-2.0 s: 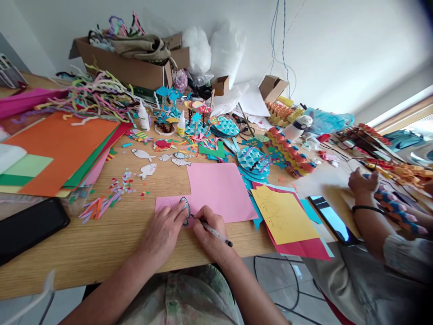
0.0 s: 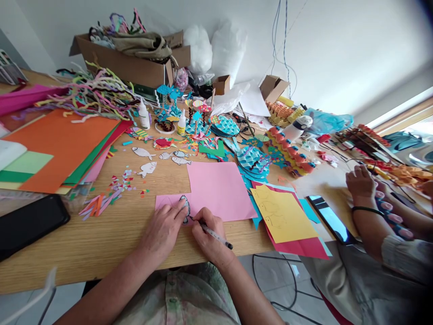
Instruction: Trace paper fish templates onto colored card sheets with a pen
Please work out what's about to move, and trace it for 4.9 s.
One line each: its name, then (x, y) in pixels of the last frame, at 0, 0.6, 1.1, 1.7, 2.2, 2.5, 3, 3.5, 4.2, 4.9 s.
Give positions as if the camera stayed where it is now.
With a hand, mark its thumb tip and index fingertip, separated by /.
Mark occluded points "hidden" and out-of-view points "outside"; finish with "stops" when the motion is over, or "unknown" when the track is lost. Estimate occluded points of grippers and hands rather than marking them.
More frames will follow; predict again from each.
pen with black tip: (212, 233) (216, 232) (212, 234) (213, 230) (214, 226) (213, 225) (212, 221) (210, 213) (216, 228) (212, 230)
right hand: (197, 223)/(195, 225) (198, 223)/(197, 225) (196, 224)/(194, 225) (198, 220)/(196, 221) (199, 217)/(197, 219) (198, 216)/(197, 218) (198, 212)/(197, 214) (196, 206)/(194, 208) (200, 221)/(198, 223) (195, 222)/(194, 224)

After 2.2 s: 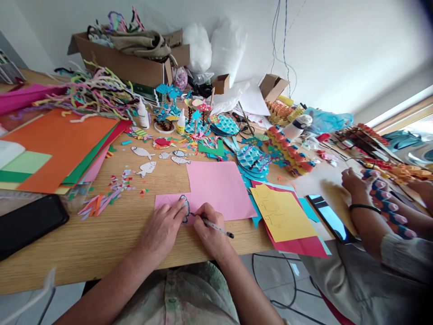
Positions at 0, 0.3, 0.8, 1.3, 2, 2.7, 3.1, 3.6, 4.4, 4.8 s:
pen with black tip: (213, 226) (213, 224) (212, 220) (209, 213) (216, 227) (211, 230) (212, 234) (212, 241) (211, 231) (213, 240)
right hand: (198, 217)/(197, 219) (198, 216)/(196, 218) (197, 212)/(196, 214) (196, 206)/(194, 208) (200, 220)/(197, 222) (195, 221)/(193, 223) (196, 225)/(195, 228) (195, 231)/(193, 232) (195, 222)/(192, 225) (196, 228)/(195, 231)

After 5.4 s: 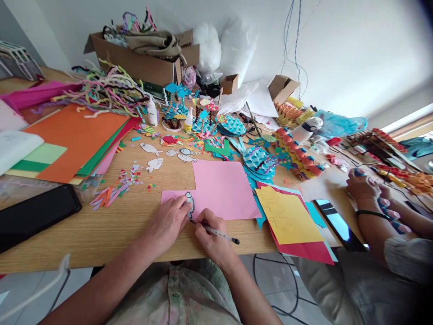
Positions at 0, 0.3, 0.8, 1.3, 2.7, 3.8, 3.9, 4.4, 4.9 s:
pen with black tip: (216, 232) (216, 228) (212, 225) (211, 221) (216, 227) (211, 223) (210, 222) (208, 221) (208, 216)
left hand: (185, 213)/(192, 212) (186, 213)/(193, 212) (185, 210)/(192, 213) (183, 211)/(193, 211) (183, 212)/(193, 210) (178, 212)/(191, 209) (178, 211)/(191, 210) stops
right hand: (200, 225)/(198, 227) (199, 224)/(195, 225) (196, 222)/(193, 222) (195, 217)/(194, 217) (201, 223)/(197, 224) (195, 217)/(193, 219) (194, 217)/(193, 219) (193, 217)/(190, 217) (194, 214)/(190, 214)

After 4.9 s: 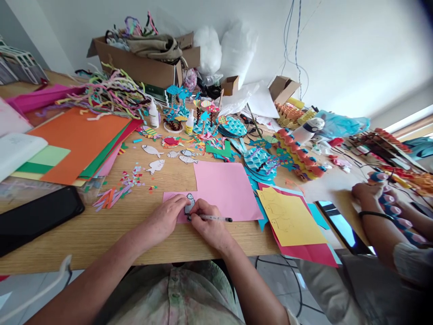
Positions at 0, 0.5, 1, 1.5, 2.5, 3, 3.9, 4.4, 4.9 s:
pen with black tip: (210, 218) (208, 214) (209, 211) (214, 215) (204, 220) (204, 219) (202, 221) (207, 216) (207, 206)
left hand: (177, 211)/(193, 207) (178, 209)/(191, 206) (178, 210)/(192, 207) (178, 211)/(195, 210) (181, 234)/(194, 223) (187, 235)/(195, 222) stops
right hand: (195, 216)/(192, 216) (194, 212)/(191, 213) (195, 210)/(192, 210) (199, 203)/(193, 202) (195, 211)/(189, 202) (196, 211)/(189, 202) (195, 211)/(188, 201) (192, 205)/(186, 202) (192, 206)/(190, 207)

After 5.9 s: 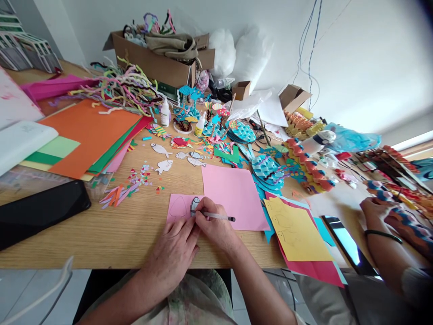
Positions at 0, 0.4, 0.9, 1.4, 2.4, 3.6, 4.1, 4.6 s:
pen with black tip: (214, 215) (215, 216) (215, 219) (215, 218) (218, 215) (237, 220) (209, 232) (204, 230)
left hand: (193, 242)/(198, 231) (193, 241)/(199, 229) (192, 242)/(198, 234) (192, 241)/(198, 233) (192, 242)/(199, 229) (188, 242)/(199, 229) (190, 198)/(201, 195) (196, 197)/(203, 197)
right hand: (199, 214)/(197, 215) (201, 215)/(198, 215) (200, 218)/(197, 218) (202, 219)/(198, 219) (202, 218)/(199, 218) (218, 206)/(214, 206) (201, 227)/(203, 207) (201, 223)/(200, 207)

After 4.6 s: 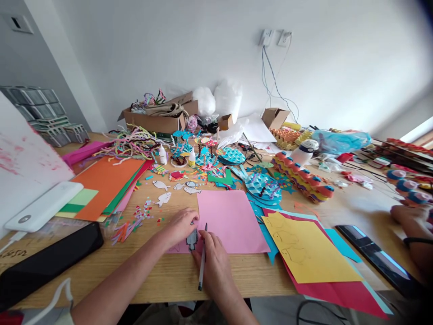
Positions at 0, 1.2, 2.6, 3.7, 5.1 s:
pen with black tip: (203, 257) (211, 267) (245, 279) (213, 281) (268, 252)
pale blue paper fish template with black outline: (192, 237) hidden (186, 192) (186, 192) hidden
pink card sheet with a cut-out corner: (221, 223) (221, 223) (219, 228) (216, 229) (229, 218)
left hand: (193, 224)/(200, 223) (188, 203)/(192, 203) (182, 232)/(188, 235) (191, 242)/(200, 237) (196, 210)/(194, 190)
right hand: (200, 250)/(197, 233) (209, 253)/(203, 238) (229, 264)/(233, 248) (212, 263)/(203, 257) (259, 255)/(249, 244)

